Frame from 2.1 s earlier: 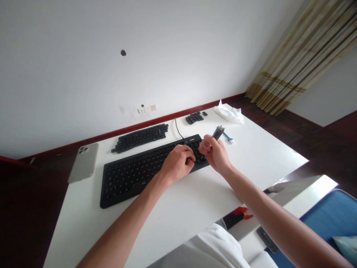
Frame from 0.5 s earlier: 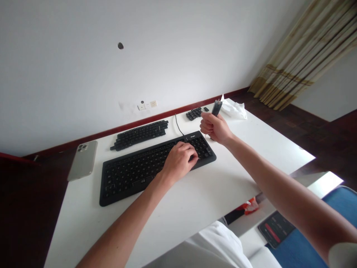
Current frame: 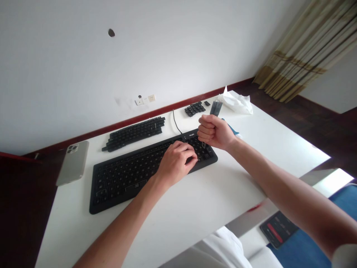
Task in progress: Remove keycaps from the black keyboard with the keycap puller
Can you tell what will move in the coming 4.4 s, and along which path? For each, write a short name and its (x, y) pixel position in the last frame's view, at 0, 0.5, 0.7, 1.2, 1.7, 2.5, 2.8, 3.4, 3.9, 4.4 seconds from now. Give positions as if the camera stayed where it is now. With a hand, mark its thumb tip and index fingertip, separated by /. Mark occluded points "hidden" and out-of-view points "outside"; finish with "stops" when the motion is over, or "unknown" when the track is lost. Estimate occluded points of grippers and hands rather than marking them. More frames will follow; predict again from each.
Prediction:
black keycap puller: (214, 113) (203, 127) (201, 126) (205, 129) (225, 108) (217, 130) (205, 118) (202, 112) (234, 98) (218, 110)
long black keycap: hidden hidden hidden hidden (216, 137) hidden hidden hidden (196, 115) (196, 115)
right hand: (201, 116)/(214, 127) (197, 128)/(192, 140) (196, 128)/(190, 139) (200, 130)/(210, 145) (211, 108)/(218, 123) (214, 134)/(216, 133) (202, 121)/(203, 120) (200, 115)/(201, 115) (217, 100)/(220, 108) (203, 112)/(208, 123)

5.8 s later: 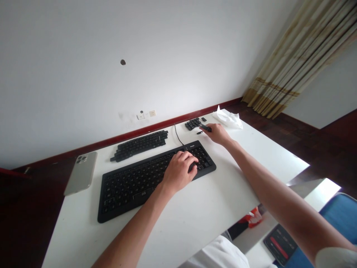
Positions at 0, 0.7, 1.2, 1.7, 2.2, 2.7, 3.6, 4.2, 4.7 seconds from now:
black keycap puller: (206, 128) (206, 129) (204, 130) (203, 129) (227, 123) (237, 147) (229, 149) (218, 143) (225, 147)
left hand: (195, 165)/(199, 163) (195, 166)/(198, 163) (195, 166)/(199, 163) (195, 166)/(199, 163) (198, 169)/(202, 163) (202, 177)/(210, 171) stops
right hand: (202, 129)/(204, 132) (202, 132)/(204, 133) (202, 133)/(201, 131) (202, 132)/(200, 130) (212, 122)/(218, 133) (220, 148)/(229, 158) (213, 148)/(219, 158) (205, 147)/(210, 156) (211, 154)/(214, 161)

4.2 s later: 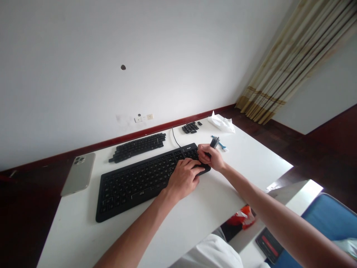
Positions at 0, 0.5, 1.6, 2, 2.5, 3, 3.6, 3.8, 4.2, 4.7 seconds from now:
black keycap puller: (213, 144) (219, 149) (217, 151) (221, 152) (226, 160) (229, 160) (223, 153) (222, 151) (221, 150) (212, 149)
right hand: (201, 148)/(206, 157) (207, 155)/(209, 162) (204, 158)/(204, 161) (207, 157)/(206, 161) (208, 160)/(206, 162) (211, 159)/(208, 162) (208, 159)/(205, 162) (206, 159)/(205, 163) (206, 158)/(206, 162) (201, 150)/(203, 161)

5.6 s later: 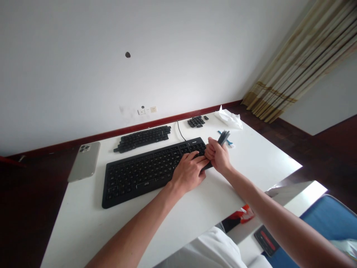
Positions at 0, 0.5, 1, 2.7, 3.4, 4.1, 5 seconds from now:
black keycap puller: (221, 139) (214, 133) (231, 147) (216, 116) (208, 122) (212, 120) (233, 136)
right hand: (208, 136)/(215, 150) (201, 134)/(212, 145) (212, 142)/(221, 155) (211, 123)/(210, 122) (205, 125)/(207, 126) (212, 122)/(211, 124) (225, 128)/(215, 141)

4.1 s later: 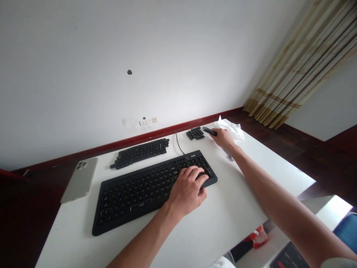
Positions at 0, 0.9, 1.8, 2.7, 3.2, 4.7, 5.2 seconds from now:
black keycap puller: (211, 132) (233, 151) (229, 152) (225, 150) (226, 152) (230, 168) (232, 175)
left hand: (203, 187)/(211, 178) (204, 188)/(212, 177) (206, 187)/(214, 176) (210, 183)/(218, 178) (211, 184)/(215, 177) (211, 187)/(205, 164) (213, 179)/(210, 162)
right hand: (211, 133)/(211, 136) (223, 143)/(215, 155) (216, 151)/(213, 165) (210, 149)/(210, 161) (211, 153)/(210, 165) (211, 161)/(211, 170) (212, 163)/(218, 177)

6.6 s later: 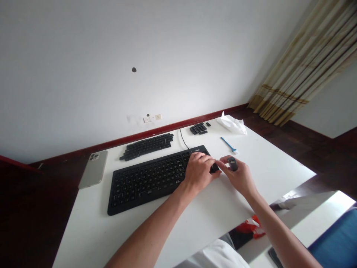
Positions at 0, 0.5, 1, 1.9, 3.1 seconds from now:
black keycap puller: (233, 164) (223, 157) (220, 162) (229, 120) (212, 126)
long black keycap: (215, 167) (211, 165) (210, 162) (221, 127) hidden
left hand: (220, 170)/(217, 164) (217, 168)/(215, 162) (209, 174)/(215, 156) (209, 169)/(213, 166) (206, 167)/(213, 165)
right hand: (217, 163)/(221, 165) (214, 163)/(215, 163) (212, 167)/(219, 171) (220, 128)/(222, 126) (210, 129)/(214, 128)

